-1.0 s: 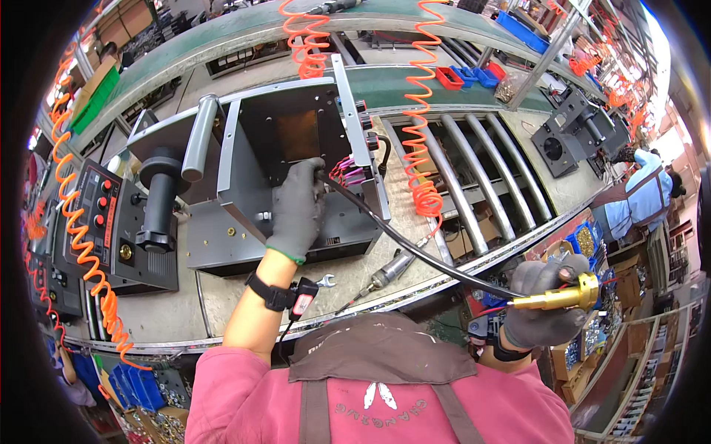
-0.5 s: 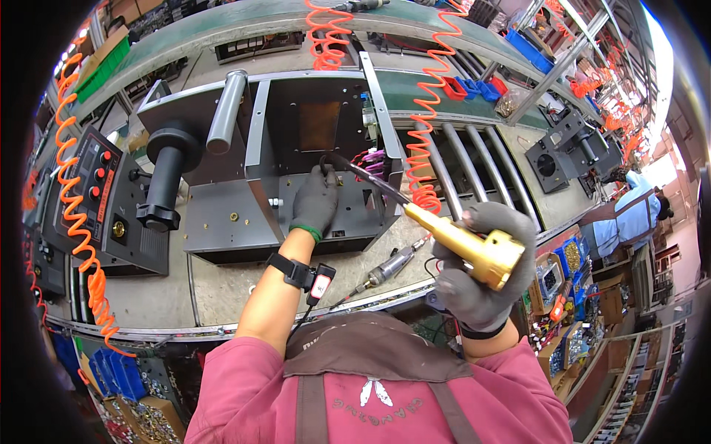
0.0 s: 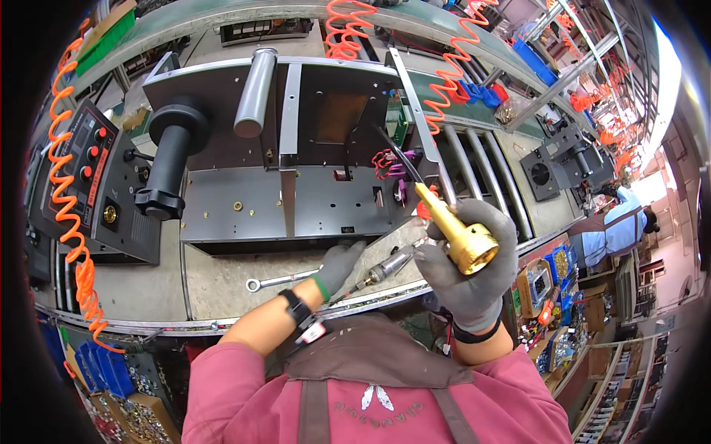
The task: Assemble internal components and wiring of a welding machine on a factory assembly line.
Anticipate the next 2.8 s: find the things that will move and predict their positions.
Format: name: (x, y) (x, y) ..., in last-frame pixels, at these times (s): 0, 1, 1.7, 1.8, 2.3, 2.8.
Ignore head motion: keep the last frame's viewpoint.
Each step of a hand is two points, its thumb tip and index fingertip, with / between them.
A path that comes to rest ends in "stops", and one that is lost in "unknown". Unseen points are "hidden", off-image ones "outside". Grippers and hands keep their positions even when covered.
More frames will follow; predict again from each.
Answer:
brass connector with black hose and red wires: (450, 228) (337, 199) (322, 176) stops
left hand: (363, 251)/(359, 249) (252, 314)/(252, 331) (380, 262)/(390, 246) (379, 266)/(386, 255) (362, 258)/(362, 251) (353, 242)/(353, 224)
right hand: (402, 256)/(459, 207) (332, 212)/(347, 187) (380, 280)/(381, 256) (390, 286)/(388, 262) (383, 225)/(383, 207) (371, 175)/(362, 178)

